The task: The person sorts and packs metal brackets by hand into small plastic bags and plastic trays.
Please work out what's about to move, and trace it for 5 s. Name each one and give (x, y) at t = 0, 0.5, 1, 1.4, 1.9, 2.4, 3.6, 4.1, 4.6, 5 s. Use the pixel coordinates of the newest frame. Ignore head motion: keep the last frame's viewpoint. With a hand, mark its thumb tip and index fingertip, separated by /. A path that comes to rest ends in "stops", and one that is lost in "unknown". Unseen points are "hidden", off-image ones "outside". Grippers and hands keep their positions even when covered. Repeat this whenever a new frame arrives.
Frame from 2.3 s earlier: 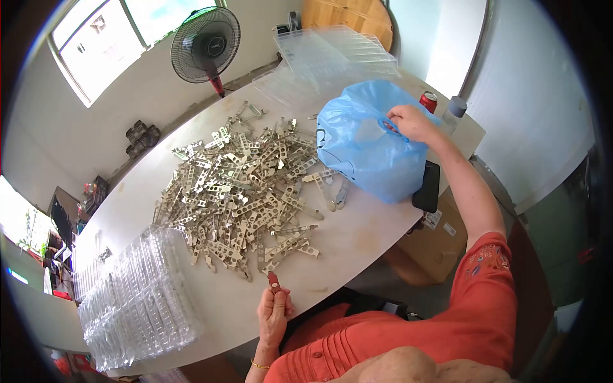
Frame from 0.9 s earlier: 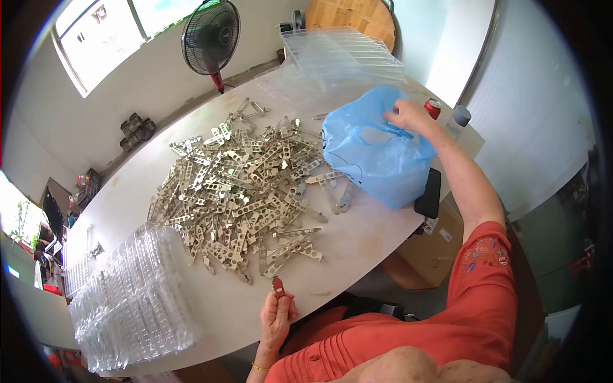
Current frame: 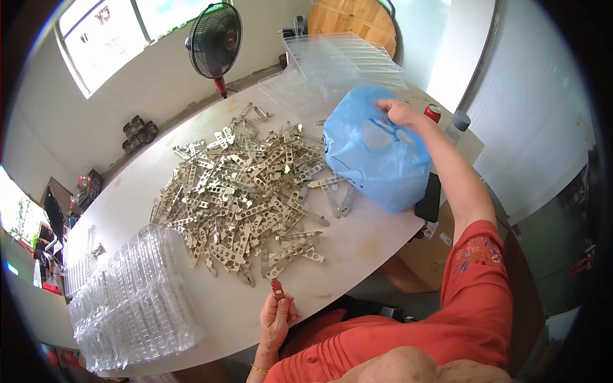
perforated metal bracket: (279, 295) (279, 294) (279, 295) (279, 295) (276, 295) (257, 295) (252, 292) (244, 291) (243, 291) (248, 296)
small clear plastic bag: hidden hidden hidden (377, 120) (394, 167) (304, 283) (301, 282) (295, 276) stops
left hand: (286, 299)/(293, 299) (286, 299)/(293, 299) (286, 299)/(293, 300) (286, 299)/(293, 300) (282, 298)/(290, 300) (271, 298)/(271, 293) (262, 293)/(269, 294) (253, 291)/(259, 292) stops
right hand: (384, 116)/(372, 110) (371, 105)/(367, 108) (373, 124)/(372, 116) (382, 109)/(384, 108) (408, 175)/(412, 182) (328, 278)/(335, 279) (326, 261)/(328, 259) (331, 254)/(331, 252) (321, 252)/(325, 255) (321, 251)/(326, 254)

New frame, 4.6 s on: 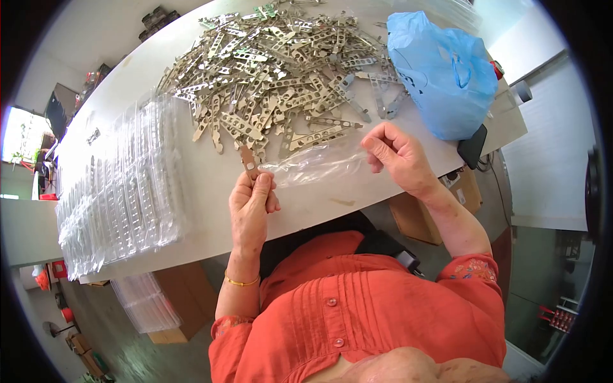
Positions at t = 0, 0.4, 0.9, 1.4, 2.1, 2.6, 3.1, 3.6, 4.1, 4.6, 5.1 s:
perforated metal bracket: (253, 173) (258, 180) (262, 185) (268, 188) (277, 184) (271, 184) (276, 187) (288, 187) (292, 202) (299, 209) (308, 192)
small clear plastic bag: (316, 164) (321, 166) (325, 164) (332, 164) (335, 160) (331, 148) (336, 149) (353, 141) (352, 138) (339, 153) (326, 152)
left hand: (265, 174)/(272, 177) (264, 178)/(274, 179) (269, 186)/(283, 177) (274, 187)/(289, 176) (281, 185)/(293, 167) (278, 184)/(284, 158) (282, 189)/(290, 162) (292, 186)/(298, 158) (295, 204)/(310, 182) (302, 212)/(315, 185) (318, 202)/(323, 189)
right hand: (368, 142)/(369, 148) (368, 141)/(370, 148) (372, 140)/(373, 148) (372, 137)/(374, 146) (373, 132)/(375, 141) (373, 136)/(374, 143) (375, 135)/(381, 146) (359, 154)/(355, 155) (378, 130)/(374, 139) (361, 145)/(359, 154) (326, 180)/(323, 174)

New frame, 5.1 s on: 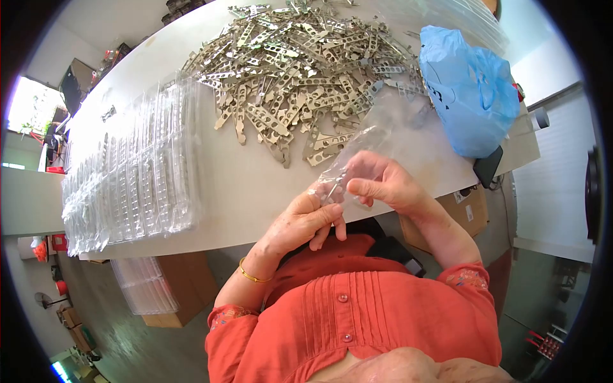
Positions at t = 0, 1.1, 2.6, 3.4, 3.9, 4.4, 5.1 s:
perforated metal bracket: (331, 193) (347, 197) (341, 190) (344, 199) (350, 197) (349, 195) (354, 189)
small clear plastic bag: (354, 156) (351, 189) (355, 180) (351, 196) (348, 200) stops
left hand: (341, 204)/(346, 192) (335, 207)/(345, 182) (325, 212)/(332, 200) (328, 213)/(333, 207) (332, 217)/(340, 199) (332, 213)/(337, 207) (338, 200)/(339, 194)
right hand: (353, 184)/(349, 177) (339, 220)/(329, 196) (347, 202)/(336, 174) (356, 214)/(341, 173) (360, 199)/(351, 186) (370, 185)/(365, 172) (356, 197)/(358, 194)

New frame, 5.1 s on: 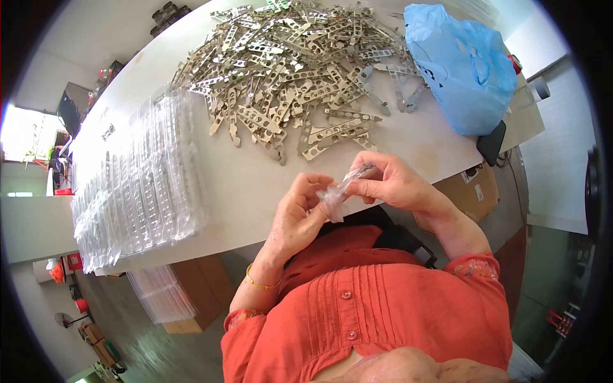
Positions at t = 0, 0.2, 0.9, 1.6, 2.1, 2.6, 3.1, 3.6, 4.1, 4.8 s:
perforated metal bracket: (349, 181) (347, 186) (351, 199) (344, 185) (353, 177) (345, 171) (341, 171) (337, 178) (300, 216) (98, 218)
small clear plastic bag: (341, 189) (338, 189) (342, 202) (339, 187) (338, 183) (337, 175) (334, 172) (331, 180) (299, 218) (99, 220)
left hand: (333, 193)/(334, 186) (318, 189)/(319, 180) (317, 192)/(318, 196) (321, 201)/(326, 202) (291, 186)/(297, 193) (309, 185)/(307, 187) (304, 178)/(301, 181) (295, 194)/(292, 181) (275, 232)/(276, 227) (104, 227)/(104, 227)
right hand: (352, 188)/(353, 185) (357, 185)/(360, 184) (363, 192)/(366, 192) (363, 175)/(366, 181) (370, 171)/(374, 174) (362, 164)/(365, 166) (357, 169)/(359, 163) (363, 179)/(366, 171) (332, 219)/(320, 199) (396, 134)/(390, 129)

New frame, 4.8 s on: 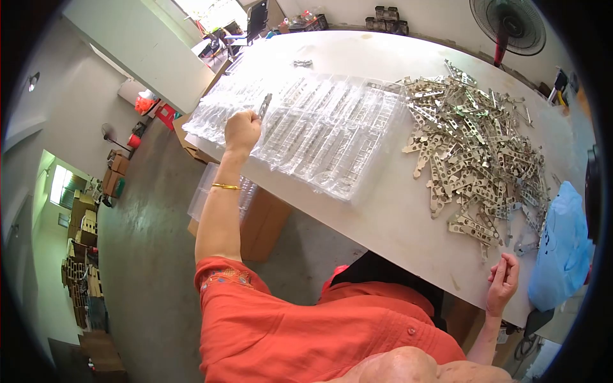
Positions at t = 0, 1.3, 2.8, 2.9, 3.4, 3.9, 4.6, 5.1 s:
left hand: (260, 120)/(259, 120) (268, 129)/(268, 126) (401, 259)/(435, 239) (402, 259)/(436, 241) (404, 253)/(432, 238) (405, 252)/(431, 237) (410, 252)/(430, 236) (410, 255)/(429, 236)
right hand: (505, 261)/(504, 255) (504, 259)/(503, 254) (482, 308)/(478, 277) (482, 307)/(478, 278) (480, 308)/(477, 277) (481, 308)/(477, 275) (480, 220)/(477, 207) (422, 124)/(427, 111)

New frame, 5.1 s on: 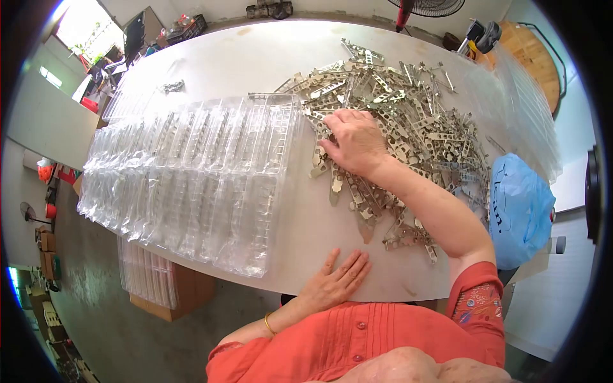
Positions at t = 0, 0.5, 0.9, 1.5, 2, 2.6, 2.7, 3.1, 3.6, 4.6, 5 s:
perforated metal bracket: (328, 115) (342, 110) (390, 122) (451, 198) (383, 276) (390, 272) (391, 273) (396, 278) stops
left hand: (353, 286)/(368, 263) (352, 287)/(367, 263) (351, 288)/(368, 263) (351, 295)/(373, 267) (377, 278)/(377, 265) (379, 278)/(377, 275) (379, 279)/(377, 277) (387, 291)/(385, 291) (385, 289)/(384, 290) (385, 290)/(386, 291) (385, 294)/(382, 294)
right hand: (328, 140)/(331, 122) (344, 117)/(350, 113) (393, 133)/(394, 135) (456, 202)/(452, 205) (396, 283)/(395, 284) (423, 275)/(421, 258) (422, 273)/(419, 258) (419, 269)/(414, 256) (415, 265)/(412, 247) (414, 265)/(411, 248) (411, 267)/(408, 254)

